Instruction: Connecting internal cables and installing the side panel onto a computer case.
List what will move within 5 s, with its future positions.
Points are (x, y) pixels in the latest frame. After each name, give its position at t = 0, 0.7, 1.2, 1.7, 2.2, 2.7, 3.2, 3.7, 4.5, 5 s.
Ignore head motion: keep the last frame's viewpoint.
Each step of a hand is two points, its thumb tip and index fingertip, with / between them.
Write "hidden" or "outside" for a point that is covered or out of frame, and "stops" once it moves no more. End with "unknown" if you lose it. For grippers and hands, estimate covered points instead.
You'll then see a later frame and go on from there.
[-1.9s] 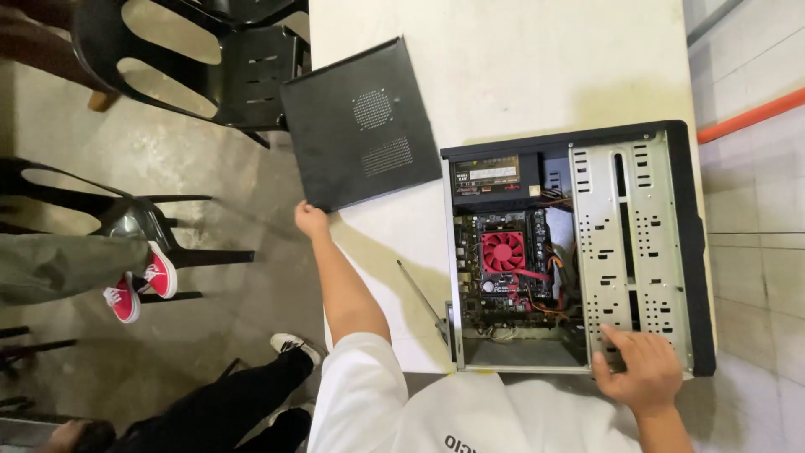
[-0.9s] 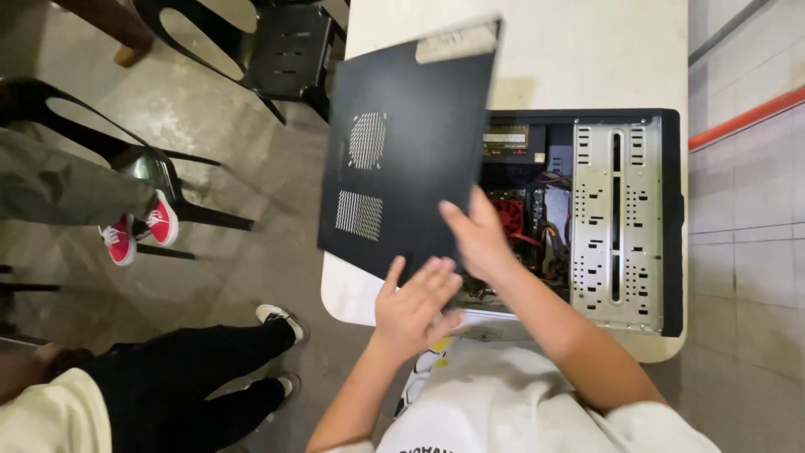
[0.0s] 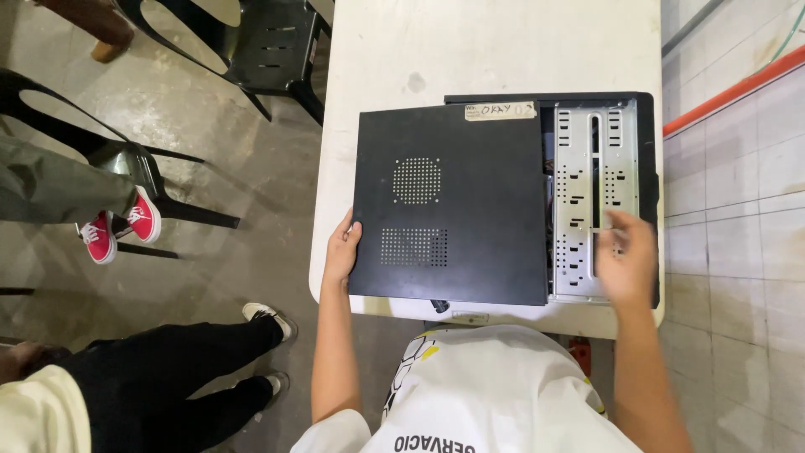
black vented side panel: (450, 204) (488, 200) (535, 200) stops
long black-handled screwdriver: (439, 305) (439, 305) (439, 305) (439, 305) (410, 260) (403, 229) (589, 189) (671, 189) (656, 186) (671, 132)
left hand: (357, 223)/(354, 206) (401, 216)/(394, 196) (445, 218)/(431, 189) (424, 268)/(393, 264) (417, 272)/(408, 257) (409, 243)/(403, 222) (466, 251)/(421, 218) (446, 230)/(433, 207) (461, 223)/(426, 191) (471, 183)/(434, 148)
right hand: (601, 236)/(608, 213) (629, 230)/(657, 214) (608, 237)/(655, 214) (609, 234)/(657, 215) (609, 233)/(657, 213) (571, 250)/(595, 219) (588, 234)/(604, 219) (634, 239)/(652, 235) (618, 232)/(659, 220) (639, 172)/(667, 170)

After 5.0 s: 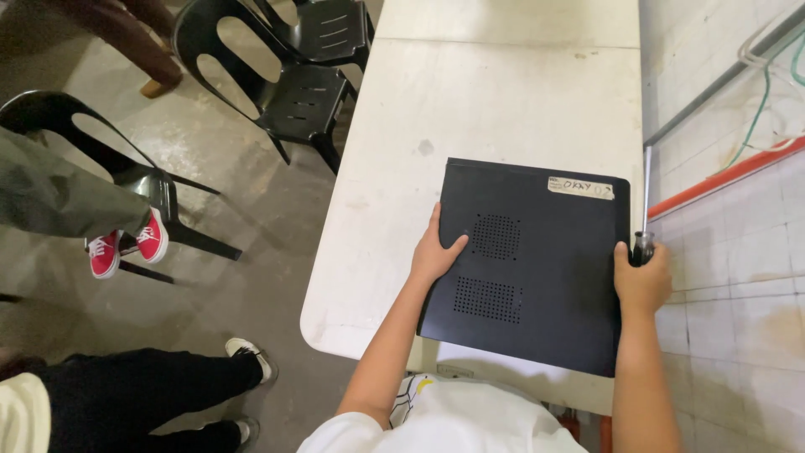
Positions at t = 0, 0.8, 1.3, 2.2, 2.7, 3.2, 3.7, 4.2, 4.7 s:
long black-handled screwdriver: (645, 211) (644, 211) (503, 288) (482, 257) (485, 274) (481, 283) (501, 287) (498, 290) (496, 304)
left hand: (466, 236)/(436, 202) (472, 255)/(454, 213) (511, 333)/(501, 291) (478, 290)/(477, 265) (487, 298)/(485, 269) (463, 354)/(482, 295) (485, 353)/(505, 303) (486, 355)/(503, 310) (491, 345)/(498, 332)
right hand: (621, 245)/(646, 246) (628, 254)/(652, 245) (497, 346)/(508, 314) (493, 351)/(514, 292) (491, 351)/(507, 294) (491, 351)/(512, 291) (489, 353)/(504, 288) (488, 353)/(499, 289) (501, 327)/(498, 287)

